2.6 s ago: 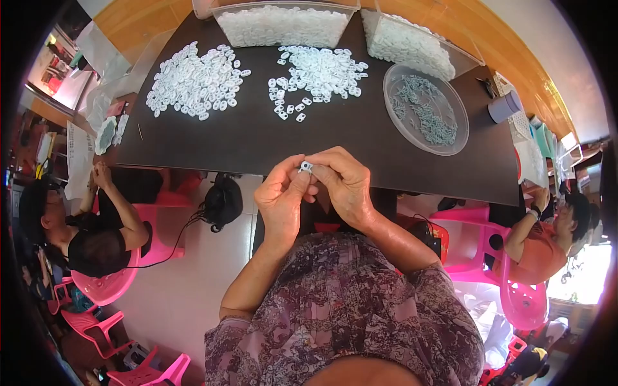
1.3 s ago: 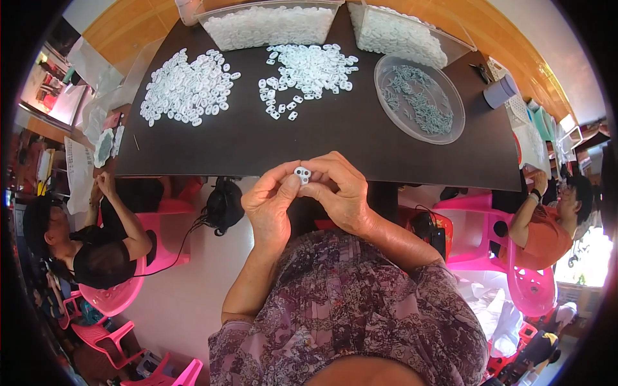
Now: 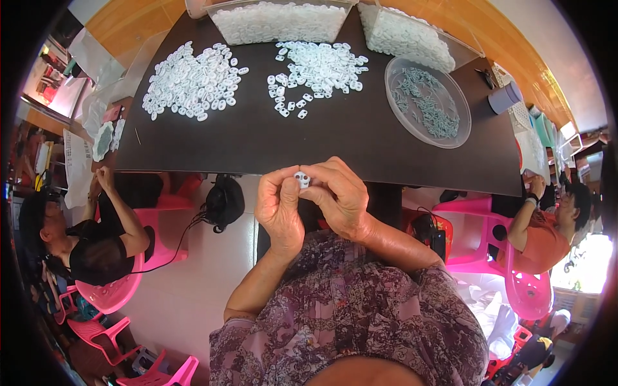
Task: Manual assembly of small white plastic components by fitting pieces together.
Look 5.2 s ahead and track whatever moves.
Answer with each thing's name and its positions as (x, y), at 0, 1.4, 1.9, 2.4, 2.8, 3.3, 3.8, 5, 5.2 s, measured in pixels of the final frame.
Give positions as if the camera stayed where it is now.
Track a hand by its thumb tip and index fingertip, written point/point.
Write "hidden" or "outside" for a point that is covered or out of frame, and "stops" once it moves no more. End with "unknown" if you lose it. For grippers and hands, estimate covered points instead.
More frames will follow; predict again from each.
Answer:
white plastic clip base half: hidden hidden hidden hidden hidden (285, 79) (277, 127) (310, 163) (307, 164)
left hand: (292, 182)/(295, 172) (284, 187)/(287, 173) (281, 186)/(284, 171) (271, 97)/(272, 89) (283, 94)/(279, 92) (277, 91)/(278, 90) (275, 129)/(271, 130) (305, 159)/(307, 156) (303, 160)/(305, 159)
right hand: (304, 190)/(307, 169) (292, 189)/(298, 172) (289, 185)/(298, 173) (426, 36)/(426, 28) (419, 9)/(420, 6) (406, 20)/(408, 16) (420, 103)/(419, 98) (417, 116)/(414, 110) (421, 114)/(419, 109)

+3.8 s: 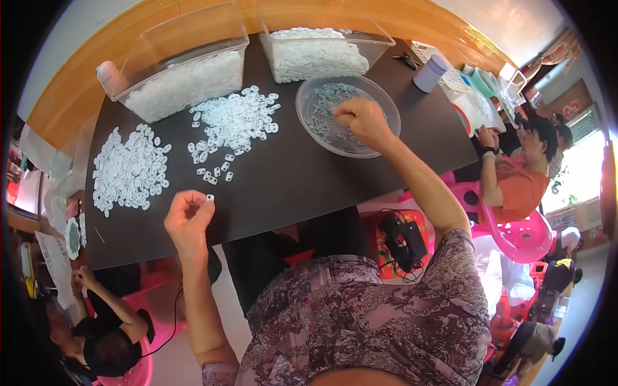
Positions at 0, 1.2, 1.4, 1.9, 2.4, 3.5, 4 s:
white plastic clip base half: (210, 198) (249, 222) (246, 224) (252, 229) (254, 231) (246, 228) (242, 235)
small grey metal spring: hidden hidden hidden hidden hidden (255, 221) (247, 231)
left hand: (209, 200)/(205, 203) (243, 220)/(244, 216) (241, 222)/(243, 220) (244, 226)/(247, 223) (248, 230)/(250, 227) (246, 231)/(243, 216) (244, 238)/(241, 225)
right hand: (340, 119)/(337, 115) (342, 132)/(338, 127) (345, 129)/(342, 125) (340, 135)/(342, 134) (334, 131)/(336, 130) (260, 219)/(256, 213) (252, 231)/(250, 221)

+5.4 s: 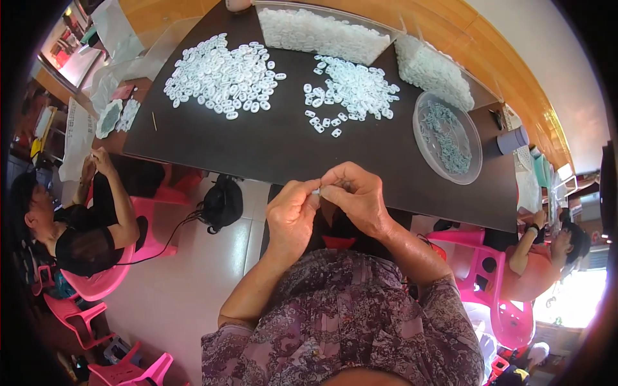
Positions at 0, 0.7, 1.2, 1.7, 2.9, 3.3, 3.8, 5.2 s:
white plastic clip base half: (316, 192) (301, 167) (300, 167) (307, 168) (317, 174) (321, 175) (331, 176) (356, 184)
small grey metal spring: (320, 189) (307, 165) (306, 164) (313, 166) hidden hidden hidden hidden
white plastic two-hole clip half: hidden hidden hidden (332, 139) (322, 168) (325, 170) (333, 170) (358, 181)
left hand: (315, 194)/(319, 182) (303, 168)/(302, 158) (302, 170)/(302, 159) (308, 170)/(308, 160) (317, 176)/(318, 168) (323, 176)/(322, 161) (327, 173)/(328, 161) (351, 184)/(349, 172)
right hand: (326, 188)/(327, 184) (329, 101)/(324, 98) (324, 107)/(321, 101) (337, 140)/(333, 134) (330, 171)/(326, 164) (336, 171)/(331, 164) (337, 182)/(339, 165) (355, 190)/(365, 171)

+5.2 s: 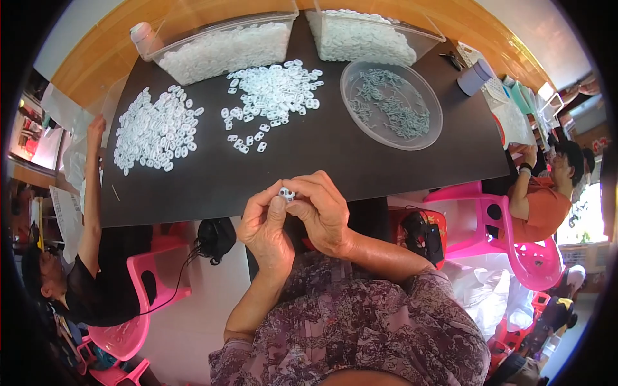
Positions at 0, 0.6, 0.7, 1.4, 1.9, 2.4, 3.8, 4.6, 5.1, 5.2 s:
white plastic clip base half: (286, 197) (291, 194) (291, 188) (296, 172) hidden hidden hidden hidden hidden hidden
white plastic two-hole clip half: (287, 193) (292, 192) (292, 186) (297, 171) hidden hidden hidden hidden hidden hidden
left hand: (279, 199)/(277, 186) (280, 196)/(283, 191) (280, 190)/(283, 185) (289, 179)/(290, 167) (220, 129)/(222, 121) (225, 119)/(223, 120) (281, 188)/(279, 184) (279, 190)/(278, 188) stops
right hand: (289, 202)/(288, 181) (290, 197)/(296, 184) (291, 192)/(298, 180) (303, 172)/(303, 165) (396, 9)/outside (378, 77)/(378, 70) (369, 115)/(372, 117) (376, 115)/(376, 116) (372, 118)/(374, 116) (369, 119)/(373, 116)

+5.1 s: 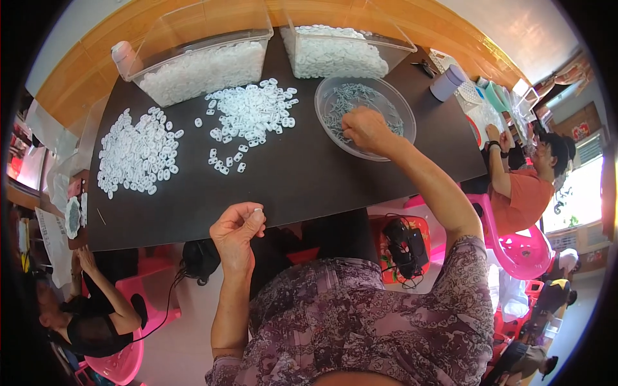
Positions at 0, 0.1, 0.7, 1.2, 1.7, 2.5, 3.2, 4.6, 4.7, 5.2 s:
white plastic clip base half: (258, 210) (258, 210) (256, 209) (254, 209) (251, 213) (249, 215) (234, 212) (215, 209) stops
small grey metal spring: hidden hidden hidden (268, 206) (257, 209) (252, 212) (236, 208) (219, 205) stops
left hand: (260, 210)/(258, 207) (260, 210)/(259, 207) (255, 205)/(256, 203) (251, 208)/(253, 202) (252, 214)/(251, 207) (249, 215)/(249, 213) (233, 211)/(236, 207) (213, 210)/(216, 204) unknown
right hand: (347, 132)/(349, 129) (345, 133)/(349, 130) (346, 132)/(345, 127) (276, 204)/(272, 199) (264, 211)/(262, 203) (255, 213)/(254, 205) (241, 208)/(237, 201) (225, 128)/(227, 125) (224, 125)/(225, 125) (231, 167)/(224, 164)

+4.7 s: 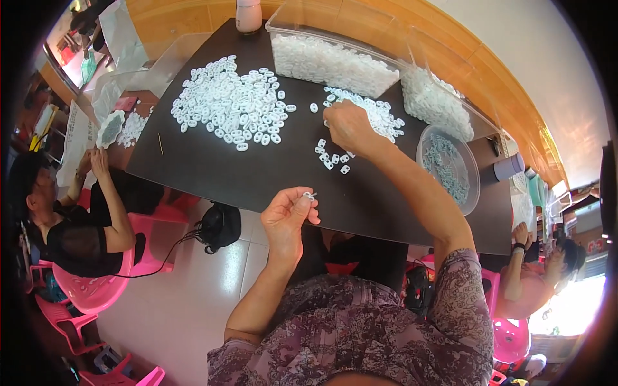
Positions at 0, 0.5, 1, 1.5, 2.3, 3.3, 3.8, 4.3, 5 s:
white plastic clip base half: (308, 196) (309, 195) (327, 201) (337, 209) hidden (327, 210) (329, 209) (338, 218) (337, 222)
small grey metal spring: (313, 194) (314, 193) (332, 199) (343, 206) hidden hidden hidden hidden hidden
white plastic two-hole clip half: hidden (335, 166) (347, 197) (351, 197) (342, 199) (330, 205) (331, 205) (338, 212) (336, 218)
right hand: (332, 123)/(332, 123) (341, 165)/(332, 160) (353, 192)/(343, 193) (356, 196)/(348, 195) (348, 198)/(343, 196) (340, 205)/(336, 201) (339, 217)/(337, 199) (339, 225)/(342, 205) (340, 227)/(343, 208)

